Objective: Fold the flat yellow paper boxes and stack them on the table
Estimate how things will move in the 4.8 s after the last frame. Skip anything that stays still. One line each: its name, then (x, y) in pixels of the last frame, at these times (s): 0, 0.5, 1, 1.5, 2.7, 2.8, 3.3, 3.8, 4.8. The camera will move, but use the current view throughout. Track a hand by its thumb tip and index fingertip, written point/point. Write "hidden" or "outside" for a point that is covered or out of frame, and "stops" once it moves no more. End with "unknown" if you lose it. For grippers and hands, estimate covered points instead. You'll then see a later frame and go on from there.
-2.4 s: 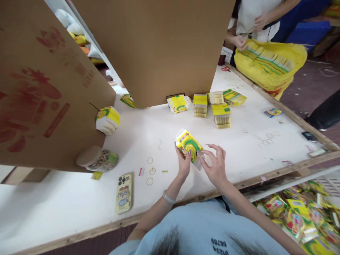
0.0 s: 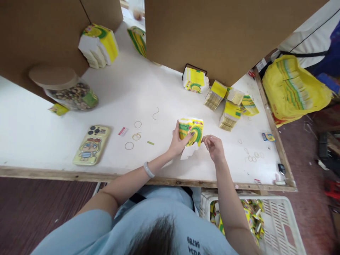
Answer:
large stack of flat yellow boxes: hidden (195, 136) (199, 141) (203, 148) (207, 164) (207, 162) (201, 154) (192, 148) (190, 142)
small thin metal blade: hidden hidden (207, 129) (212, 127) (211, 137) (211, 136) hidden hidden hidden
right hand: (208, 135)/(210, 147) (206, 129)/(210, 135) (210, 132)/(209, 138) (215, 137)/(212, 130) (216, 150)/(215, 138) (218, 151)/(216, 137) (225, 158)/(220, 145) (209, 166)/(216, 143) (221, 161)/(222, 149)

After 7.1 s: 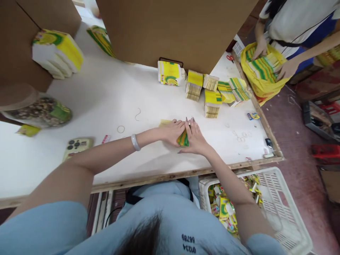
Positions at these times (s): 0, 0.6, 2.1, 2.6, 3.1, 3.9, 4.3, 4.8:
large stack of flat yellow boxes: (182, 135) (202, 117) (202, 115) (198, 122) stops
small bunch of flat yellow boxes: hidden hidden hidden (178, 150) (180, 148) (162, 154) (171, 142) (174, 144)
left hand: (181, 147)/(188, 125) (175, 128)/(168, 113) (173, 130)/(170, 119) (181, 161)/(190, 150) (178, 163)/(184, 150) (170, 158)/(176, 155) (178, 159)/(177, 143) (176, 160)/(177, 144)
right hand: (179, 152)/(187, 121) (198, 128)/(209, 114) (196, 128)/(198, 129) (176, 158)/(176, 151) (188, 151)/(187, 133) (179, 144)/(176, 134) (170, 142)/(184, 121) (177, 148)/(187, 132)

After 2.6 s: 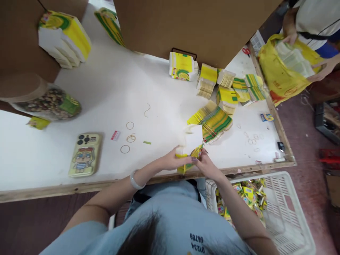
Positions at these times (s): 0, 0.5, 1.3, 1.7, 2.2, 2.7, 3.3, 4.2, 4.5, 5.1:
small bunch of flat yellow boxes: (190, 149) (191, 147) (175, 153) (184, 141) (186, 142) (176, 153) (172, 141) (169, 127) (168, 129) (167, 143)
left hand: (195, 161)/(203, 150) (189, 162)/(195, 149) (183, 158)/(188, 154) (191, 159)/(188, 141) (188, 159)/(188, 142) (181, 156)/(186, 156) (167, 121)/(175, 126) (174, 139)/(174, 127) (172, 142)/(174, 135) unknown
right hand: (189, 158)/(187, 149) (201, 151)/(205, 133) (193, 143)/(190, 133) (184, 142)/(199, 119) (190, 147)/(202, 131) (191, 143)/(187, 143) (200, 138)/(194, 140) (167, 135)/(174, 108) (173, 128)/(179, 113) (179, 134)/(175, 133)

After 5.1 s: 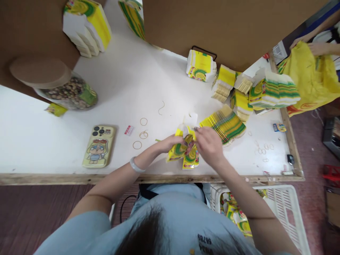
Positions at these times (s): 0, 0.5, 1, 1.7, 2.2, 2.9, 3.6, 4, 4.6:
small bunch of flat yellow boxes: (182, 144) (181, 142) (177, 134) (179, 143) (181, 141) (173, 129) (184, 151) (188, 148) (194, 154)
right hand: (196, 136)/(191, 135) (224, 147)/(219, 145) (198, 135)/(197, 129) (197, 133)/(195, 120) (195, 138)/(191, 131) (220, 147)/(217, 144) (197, 135)/(194, 132) (197, 143)/(204, 128) (206, 143)/(219, 132)

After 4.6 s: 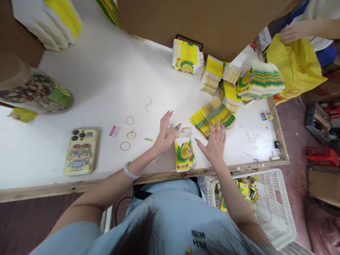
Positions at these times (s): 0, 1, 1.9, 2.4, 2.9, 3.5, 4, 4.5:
large stack of flat yellow boxes: (213, 117) (217, 112) (214, 110) (223, 112) (212, 118) stops
thick bunch of flat yellow boxes: hidden hidden hidden (218, 111) (212, 150) (193, 183) (208, 196) (210, 189)
left hand: (178, 129)/(174, 113) (176, 126)/(171, 111) (175, 125)/(169, 110) (175, 124)/(169, 110) (194, 151)/(193, 117) (202, 180)/(206, 167) unknown
right hand: (198, 138)/(210, 126) (211, 119)/(226, 108) (207, 116)/(218, 106) (217, 114)/(221, 113) (217, 144)/(210, 143) (210, 175)/(193, 177) (222, 176)/(211, 150) (224, 175)/(229, 158)

